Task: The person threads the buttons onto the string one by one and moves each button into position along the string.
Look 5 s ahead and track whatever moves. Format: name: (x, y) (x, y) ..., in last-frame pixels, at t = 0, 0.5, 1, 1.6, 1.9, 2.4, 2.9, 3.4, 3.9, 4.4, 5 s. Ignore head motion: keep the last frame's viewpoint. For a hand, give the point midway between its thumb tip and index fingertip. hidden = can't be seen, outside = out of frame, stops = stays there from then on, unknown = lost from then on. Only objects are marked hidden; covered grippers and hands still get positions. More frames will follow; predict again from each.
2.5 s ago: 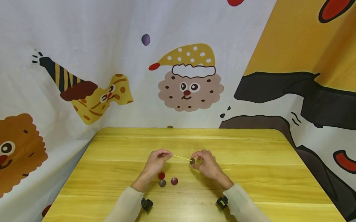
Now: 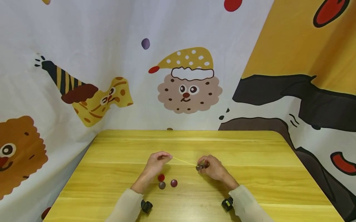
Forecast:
yellow string: (192, 164) (186, 163) (180, 161) (180, 164) (180, 164) (181, 166) (181, 171) (180, 173) stops
left hand: (172, 158) (175, 159) (176, 160) (176, 162) (176, 163) (170, 164) (163, 172) (162, 174) (163, 176) stops
right hand: (199, 169) (188, 164) (182, 165) (182, 167) (183, 167) (184, 169) (184, 174) stops

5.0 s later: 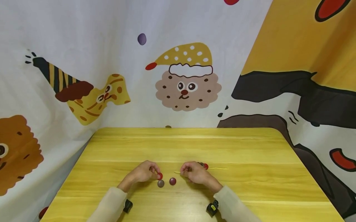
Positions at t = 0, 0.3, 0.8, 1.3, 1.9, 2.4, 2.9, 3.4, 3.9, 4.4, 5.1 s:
yellow string: (180, 173) (179, 172) (180, 171) (181, 166) (186, 170) stops
red button: (160, 176) (160, 176) (159, 176) (160, 175) (160, 171) (161, 166) (164, 162) (165, 158) (168, 156) (172, 157) (175, 158)
left hand: (161, 177) (160, 176) (159, 175) (159, 174) (159, 171) (161, 166) (163, 162) (165, 158) (168, 156) (173, 157) (175, 157)
right hand: (182, 175) (182, 174) (183, 173) (184, 169) (185, 166) (184, 163) stops

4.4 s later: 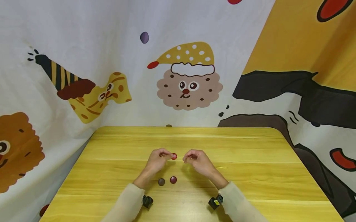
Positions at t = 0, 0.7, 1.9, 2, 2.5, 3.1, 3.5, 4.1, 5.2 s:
yellow string: (187, 166) (187, 166) (185, 163) (185, 163) (185, 163) (185, 157) stops
red button: (174, 156) (176, 156) (178, 156) (178, 156) (179, 156) (179, 156) (181, 157) stops

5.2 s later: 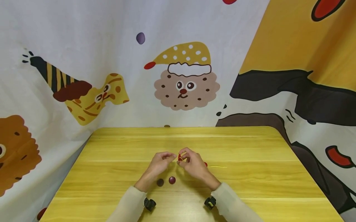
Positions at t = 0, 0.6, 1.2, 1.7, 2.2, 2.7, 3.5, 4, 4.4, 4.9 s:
right hand: (179, 159) (179, 159) (179, 160) (180, 159) (182, 160) (182, 161) (183, 161) (185, 160) stops

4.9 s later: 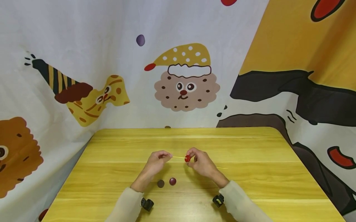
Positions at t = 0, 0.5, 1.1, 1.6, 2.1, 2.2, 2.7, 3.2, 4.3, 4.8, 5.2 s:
yellow string: (182, 157) (184, 158) (185, 158) (187, 158) (188, 159) (188, 160) stops
red button: (187, 158) (189, 159) (190, 159) (192, 159) (194, 161) (194, 161) (194, 163) stops
right hand: (187, 161) (189, 162) (190, 162) (192, 161) (194, 163) (193, 163) (194, 166) stops

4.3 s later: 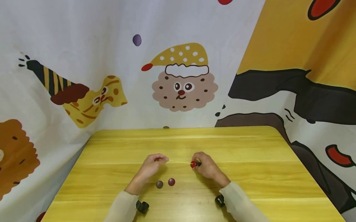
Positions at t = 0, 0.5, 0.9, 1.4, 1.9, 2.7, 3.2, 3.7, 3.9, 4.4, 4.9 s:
yellow string: (187, 163) (187, 163) (187, 163) (185, 162) (179, 163) (177, 162) (176, 163) (177, 163) (177, 164) (177, 167) (176, 168)
left hand: (168, 160) (168, 160) (169, 160) (169, 159) (170, 159) (173, 160) (173, 160) (173, 160) (173, 161) (169, 163) (168, 170)
right hand: (194, 167) (193, 168) (193, 168) (189, 163) (180, 163) (176, 165) (178, 165) (179, 167) (179, 167) (179, 170) (179, 172)

